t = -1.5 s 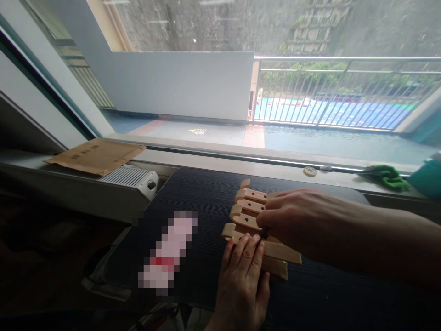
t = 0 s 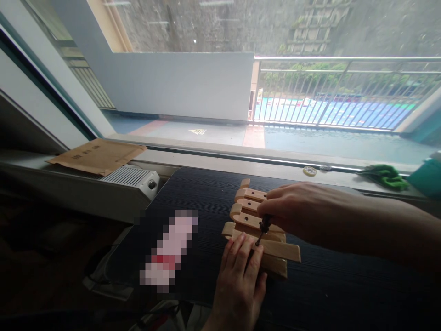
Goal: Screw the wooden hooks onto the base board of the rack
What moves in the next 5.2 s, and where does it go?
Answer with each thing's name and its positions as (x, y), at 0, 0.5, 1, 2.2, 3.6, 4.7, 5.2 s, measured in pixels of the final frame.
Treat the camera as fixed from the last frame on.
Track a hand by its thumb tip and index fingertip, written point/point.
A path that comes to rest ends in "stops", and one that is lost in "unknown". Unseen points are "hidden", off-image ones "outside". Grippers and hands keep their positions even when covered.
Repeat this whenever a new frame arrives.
right hand: (280, 218)/(278, 234) (286, 221)/(277, 238) (280, 223)/(273, 235) (280, 226)/(271, 236) (281, 225)/(279, 237) (278, 225)/(272, 236) (278, 223)/(268, 230)

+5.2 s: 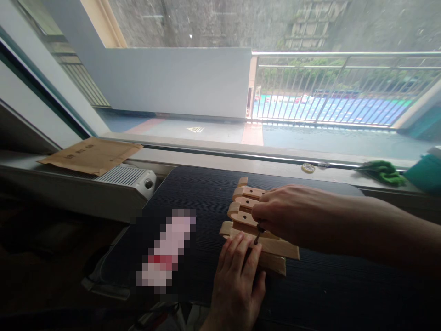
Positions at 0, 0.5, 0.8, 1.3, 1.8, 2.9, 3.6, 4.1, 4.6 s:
small black screwdriver: (260, 230) (261, 229) (261, 227) (261, 230) (261, 231) (263, 228) (266, 229) (267, 237) (263, 236)
right hand: (276, 222)/(266, 229) (276, 227)/(272, 237) (278, 222)/(267, 230) (280, 226)/(275, 239) (278, 226)/(271, 239) (281, 223)/(275, 234) (275, 222)/(271, 232) (275, 231)/(273, 239) (262, 219)/(264, 225)

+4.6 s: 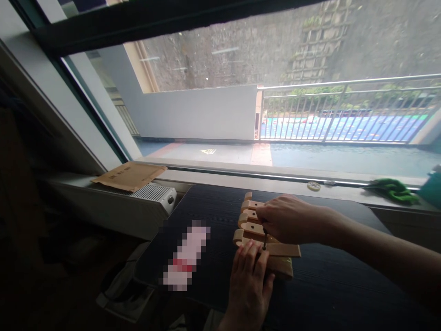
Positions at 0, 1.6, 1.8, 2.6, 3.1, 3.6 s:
small black screwdriver: (266, 235) hidden (275, 226) (280, 236) (274, 235) hidden

